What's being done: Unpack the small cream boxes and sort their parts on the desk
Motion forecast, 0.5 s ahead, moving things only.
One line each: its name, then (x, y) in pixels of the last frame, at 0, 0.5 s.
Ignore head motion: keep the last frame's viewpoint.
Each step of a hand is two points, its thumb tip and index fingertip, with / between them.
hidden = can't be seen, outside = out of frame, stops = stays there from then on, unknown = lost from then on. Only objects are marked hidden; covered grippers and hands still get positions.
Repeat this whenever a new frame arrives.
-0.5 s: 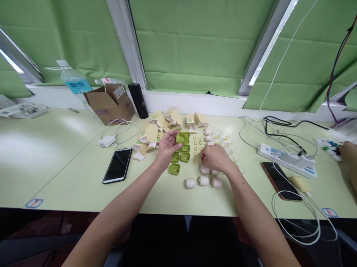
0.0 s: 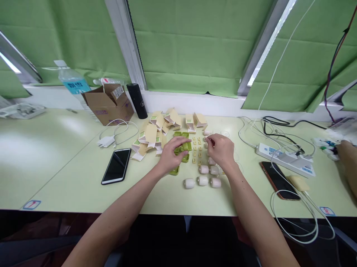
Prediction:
small green plastic tray: (179, 149) (191, 167)
left hand: (188, 151)/(190, 143) (190, 173)/(183, 171)

